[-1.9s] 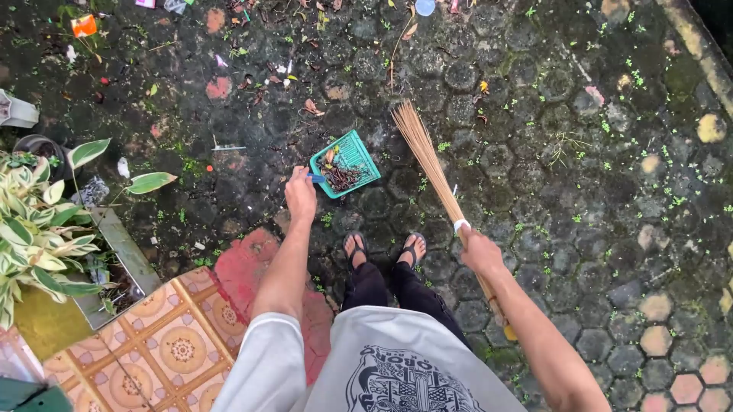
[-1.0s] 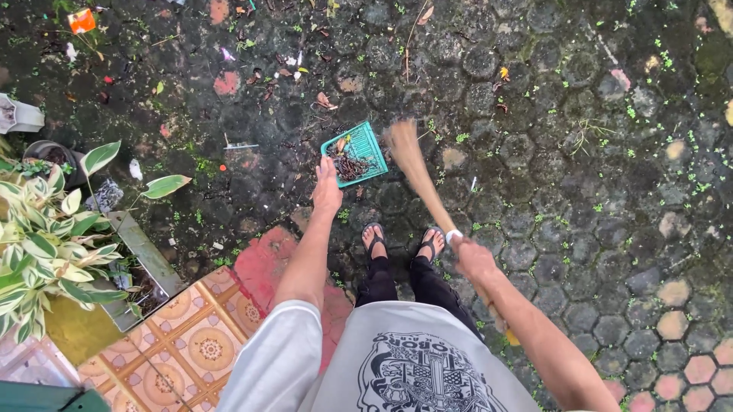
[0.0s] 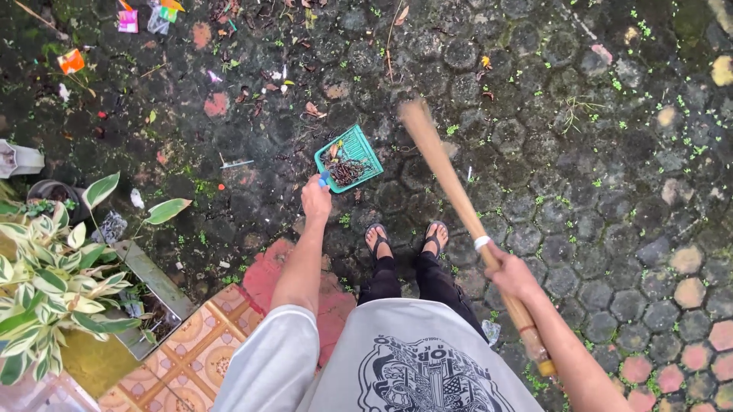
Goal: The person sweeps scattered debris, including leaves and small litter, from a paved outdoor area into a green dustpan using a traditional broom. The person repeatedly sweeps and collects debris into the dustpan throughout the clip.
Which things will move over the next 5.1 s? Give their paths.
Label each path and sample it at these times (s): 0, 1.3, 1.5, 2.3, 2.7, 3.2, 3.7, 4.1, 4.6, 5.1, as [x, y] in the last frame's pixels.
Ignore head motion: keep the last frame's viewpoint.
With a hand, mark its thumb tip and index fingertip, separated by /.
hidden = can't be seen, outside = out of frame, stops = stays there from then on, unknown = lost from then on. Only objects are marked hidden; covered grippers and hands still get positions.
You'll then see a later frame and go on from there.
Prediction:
green dustpan with blue handle: [349, 160] [368, 172] [361, 170] [357, 177] [359, 174] [427, 179] [512, 159] [541, 153] [570, 142] [562, 136]
traditional stick broom: [474, 227] [490, 219] [443, 240] [439, 228] [453, 272] [560, 245] [633, 214] [645, 197] [703, 171] [686, 173]
left hand: [326, 186]/[319, 177] [343, 198]/[336, 189] [345, 198]/[336, 190] [341, 199]/[331, 190] [345, 194]/[335, 186] [406, 194]/[398, 183] [470, 182]/[457, 172] [506, 174]/[493, 165] [546, 152]/[534, 145] [542, 154]/[529, 138]
right hand: [480, 277]/[481, 246] [493, 263]/[495, 237] [455, 281]/[454, 258] [451, 264]/[448, 243] [476, 317]/[469, 286] [561, 292]/[565, 264] [639, 256]/[638, 229] [652, 240]/[651, 213] [726, 209]/[715, 182] [713, 207]/[696, 184]

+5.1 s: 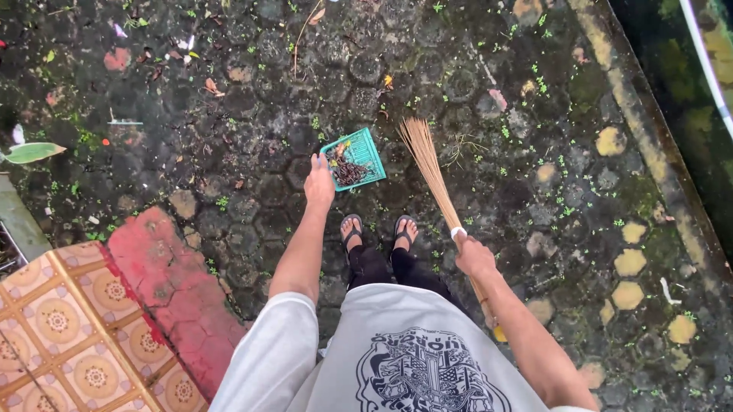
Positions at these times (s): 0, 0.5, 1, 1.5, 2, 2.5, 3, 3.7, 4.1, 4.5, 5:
green dustpan with blue handle: [354, 160] [355, 159] [335, 160] [329, 155] [320, 135] [318, 134] [315, 136] [315, 141] [298, 146] [277, 146] [281, 146]
traditional stick broom: [452, 221] [466, 245] [446, 217] [443, 225] [408, 223] [451, 189] [407, 222] [372, 238] [404, 212] [392, 197] [389, 205]
left hand: [331, 172]/[322, 154] [329, 173]/[325, 158] [303, 181]/[298, 169] [303, 170]/[294, 161] [301, 153]/[293, 142] [292, 154]/[286, 145] [298, 151]/[292, 141] [295, 161]/[289, 155] [250, 162]/[242, 154] [253, 169]/[249, 159] [254, 166]/[251, 156]
right hand: [460, 257]/[461, 233] [479, 292]/[474, 261] [457, 254]/[453, 233] [455, 271]/[452, 243] [414, 262]/[420, 246] [456, 230]/[456, 204] [422, 264]/[420, 236] [387, 277]/[384, 250] [407, 257]/[410, 228] [392, 232]/[396, 210] [394, 245]/[398, 217]

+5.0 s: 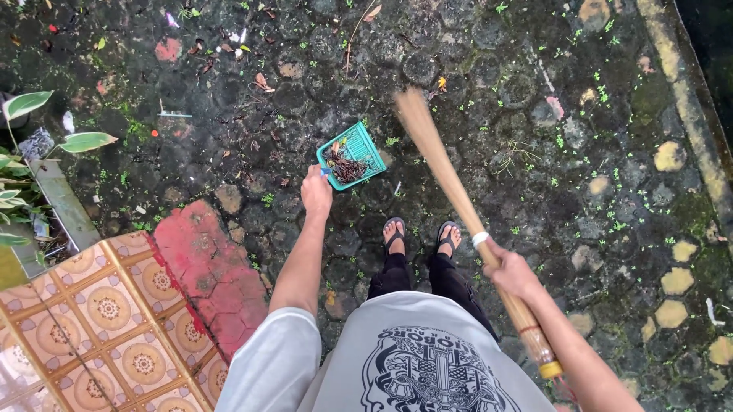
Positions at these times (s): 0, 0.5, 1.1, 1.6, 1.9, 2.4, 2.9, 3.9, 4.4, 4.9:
green dustpan with blue handle: [352, 157] [336, 161] [333, 162] [334, 160] [337, 164] [390, 147] [462, 128] [481, 122] [489, 120] [477, 115]
traditional stick broom: [475, 228] [459, 214] [464, 227] [416, 257] [450, 241] [498, 210] [572, 159] [653, 80] [624, 87] [626, 93]
left hand: [324, 176]/[321, 166] [303, 180]/[300, 171] [320, 181]/[315, 170] [316, 186]/[310, 176] [321, 183]/[314, 176] [362, 172]/[354, 164] [424, 150]/[413, 144] [461, 150]/[455, 142] [480, 154]/[448, 138] [457, 144]/[442, 139]
right hand: [482, 271]/[483, 240] [462, 249]/[463, 224] [470, 263]/[470, 235] [433, 292]/[426, 263] [464, 278]/[461, 250] [513, 244]/[506, 216] [597, 193]/[581, 167] [686, 107]/[662, 85] [661, 111]/[640, 91] [666, 122]/[641, 102]

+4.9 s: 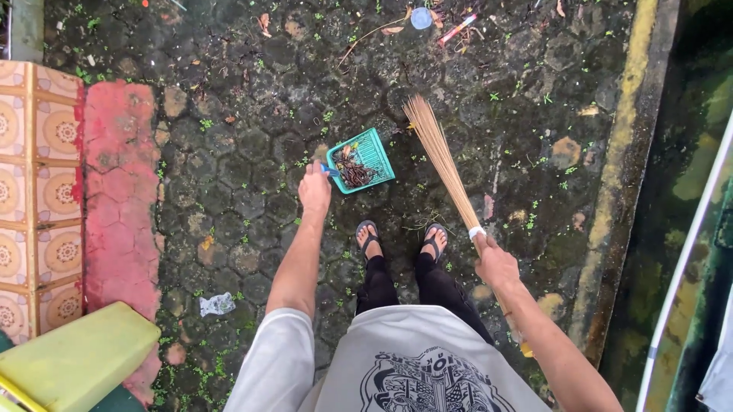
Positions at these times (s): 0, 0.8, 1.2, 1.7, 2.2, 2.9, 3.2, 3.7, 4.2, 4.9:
green dustpan with blue handle: [360, 161] [354, 161] [353, 163] [347, 166] [344, 174] [327, 176] [330, 182] [338, 189] [342, 198] [326, 201]
traditional stick broom: [471, 221] [453, 261] [481, 237] [447, 270] [476, 252] [431, 274] [462, 265] [424, 304] [472, 278] [414, 299]
left hand: [327, 174]/[319, 162] [339, 173]/[329, 159] [320, 184]/[313, 170] [336, 182]/[327, 171] [305, 195]/[298, 183] [317, 201]/[309, 191] [310, 211]/[305, 197] [321, 211]/[317, 200] [303, 223]/[298, 211] [308, 225]/[302, 209]
right hand: [479, 263]/[478, 236] [470, 306]/[464, 273] [483, 278]/[486, 252] [457, 309]/[457, 283] [480, 294]/[483, 266] [441, 309]/[442, 282] [460, 305]/[469, 276] [434, 344]/[439, 315] [473, 315]/[481, 288] [427, 335]/[427, 306]

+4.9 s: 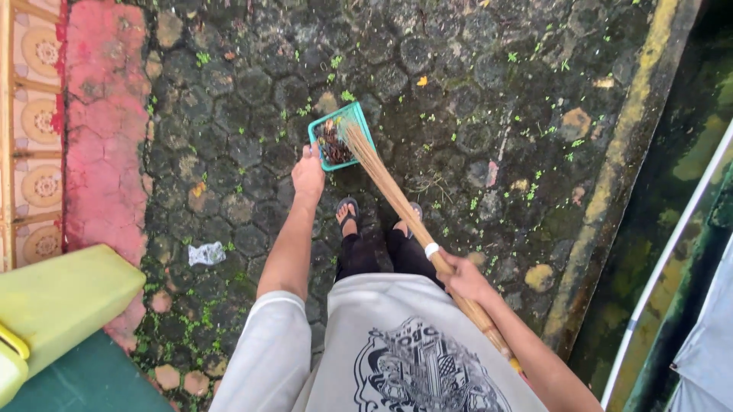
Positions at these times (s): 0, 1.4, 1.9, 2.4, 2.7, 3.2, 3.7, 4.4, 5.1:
green dustpan with blue handle: [340, 137] [329, 145] [365, 153] [412, 123] [419, 91] [403, 71] [396, 71] [379, 73] [378, 76]
traditional stick broom: [426, 241] [425, 257] [476, 237] [520, 203] [518, 171] [514, 160] [476, 196] [493, 170] [487, 180]
left hand: [319, 161]/[314, 144] [312, 165]/[304, 154] [337, 155]/[326, 144] [374, 129]/[364, 117] [381, 96]/[373, 82] [366, 81]/[362, 66] [379, 87]/[377, 59] [346, 87]/[342, 70] [347, 94]/[347, 81]
right hand: [437, 276]/[438, 251] [411, 296]/[432, 274] [467, 275]/[489, 269] [519, 227]/[532, 225] [519, 201]/[530, 188] [511, 193]/[520, 173] [478, 228]/[484, 209] [484, 207]/[494, 187] [484, 215]/[494, 196]

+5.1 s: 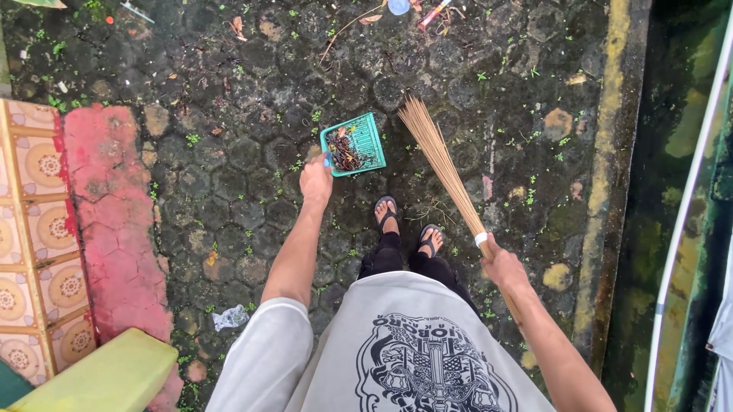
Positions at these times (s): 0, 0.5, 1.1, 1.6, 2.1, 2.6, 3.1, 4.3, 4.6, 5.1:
green dustpan with blue handle: [353, 145] [347, 149] [384, 155] [441, 154] [418, 159] [325, 193] [263, 211] [190, 182] [188, 181] [186, 188]
traditional stick broom: [475, 227] [445, 238] [489, 244] [533, 239] [516, 214] [435, 213] [380, 199] [319, 206] [300, 234] [320, 200]
left hand: [328, 168]/[325, 156] [327, 178]/[322, 168] [361, 180]/[355, 170] [409, 178]/[398, 170] [390, 195]/[375, 190] [294, 222]/[282, 218] [235, 237]/[224, 235] [199, 194]/[190, 187] [196, 202]/[188, 195] [178, 213]/[171, 206]
right hand: [479, 262]/[485, 240] [453, 268]/[457, 245] [490, 276]/[500, 255] [537, 270]/[541, 247] [528, 244]/[528, 218] [445, 242]/[449, 218] [390, 224]/[397, 200] [329, 226]/[336, 207] [314, 255]/[321, 236] [330, 229]/[333, 207]

